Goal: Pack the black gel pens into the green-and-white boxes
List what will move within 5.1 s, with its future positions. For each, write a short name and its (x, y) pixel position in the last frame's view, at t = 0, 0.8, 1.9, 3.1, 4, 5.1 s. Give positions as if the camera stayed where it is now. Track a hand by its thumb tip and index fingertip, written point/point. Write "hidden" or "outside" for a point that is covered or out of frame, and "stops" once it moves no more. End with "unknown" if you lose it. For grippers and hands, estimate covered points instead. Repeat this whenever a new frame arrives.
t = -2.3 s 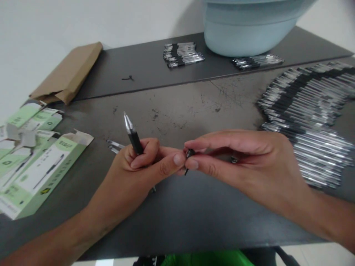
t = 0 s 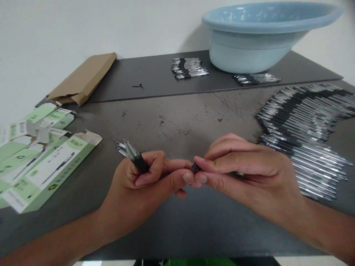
black gel pen: (142, 166) (178, 200) (177, 198) (182, 195) (182, 187) (336, 80)
clear pen cap with black clip: (195, 168) (232, 140) (216, 160) (211, 175) (208, 166) hidden
left hand: (198, 173)/(144, 190) (185, 177)/(177, 219) (190, 195)/(174, 229) (193, 198)/(183, 227) (195, 192)/(193, 199) (177, 186)/(196, 181)
right hand: (196, 180)/(190, 176) (244, 125)/(231, 128) (224, 151)/(221, 143) (213, 171)/(209, 158) (206, 173)/(196, 160) unknown

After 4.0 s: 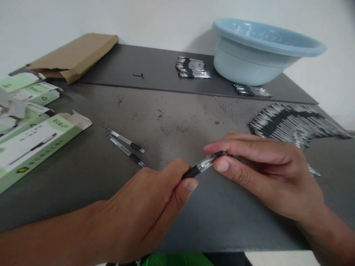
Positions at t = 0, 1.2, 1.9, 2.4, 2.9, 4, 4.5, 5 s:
black gel pen: (180, 180) (331, 96) (200, 84) (192, 78) (189, 76) hidden hidden hidden
black gel pen: (126, 140) (126, 140) (126, 140) (126, 140) (126, 140) (125, 143) (129, 143) (148, 119)
left hand: (192, 186)/(187, 194) (176, 178)/(191, 177) (187, 207)/(194, 182) unknown
right hand: (208, 166)/(200, 153) outside/(326, 74) (198, 87)/(199, 83) (191, 81)/(192, 77) (192, 74)/(194, 67) (127, 153)/(134, 149) (130, 148)/(134, 149) (156, 134)/(156, 135)

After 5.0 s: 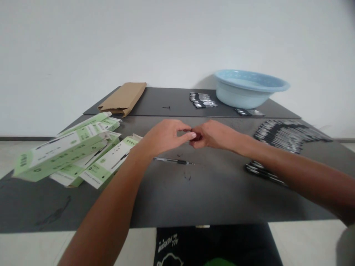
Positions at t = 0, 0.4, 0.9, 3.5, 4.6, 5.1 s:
black gel pen: (189, 134) (200, 135) (192, 129) (208, 140) (263, 73) hidden
left hand: (193, 134)/(191, 136) (195, 139)/(194, 138) (194, 134)/(194, 135) (204, 142)/(201, 148) (206, 146)/(211, 135) (210, 141)/(210, 136)
right hand: (194, 144)/(194, 145) (204, 137)/(203, 132) (228, 141)/(224, 128) (263, 156)/(262, 148) (256, 76)/(256, 76) (264, 66)/(264, 61)

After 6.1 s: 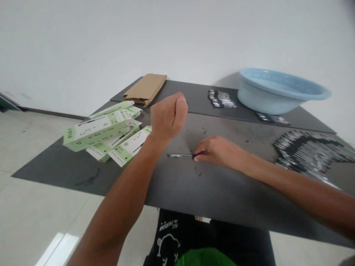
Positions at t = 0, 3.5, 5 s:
black gel pen: (186, 156) (220, 141) (207, 139)
left hand: (183, 96)/(183, 114) (221, 143)/(213, 153) (207, 138)/(204, 152)
right hand: (195, 158)/(193, 158) (282, 201)/(274, 200) (270, 104)/(272, 99)

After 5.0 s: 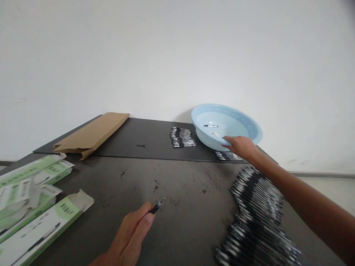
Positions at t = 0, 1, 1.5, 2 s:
black gel pen: (150, 214) hidden hidden (77, 165)
light blue plastic basin: (225, 128) (205, 252) (187, 253) (194, 245)
right hand: (224, 145)/(224, 140) outside outside (177, 210)/(176, 203)

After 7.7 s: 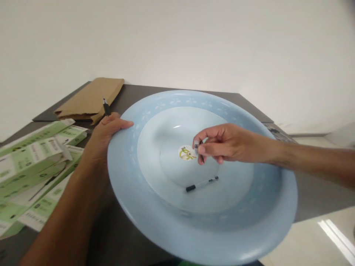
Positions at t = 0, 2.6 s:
light blue plastic basin: (201, 176) (215, 171)
small clear and black pen cap: (197, 147) (195, 130)
right hand: (196, 153)/(197, 151) outside/(230, 218)

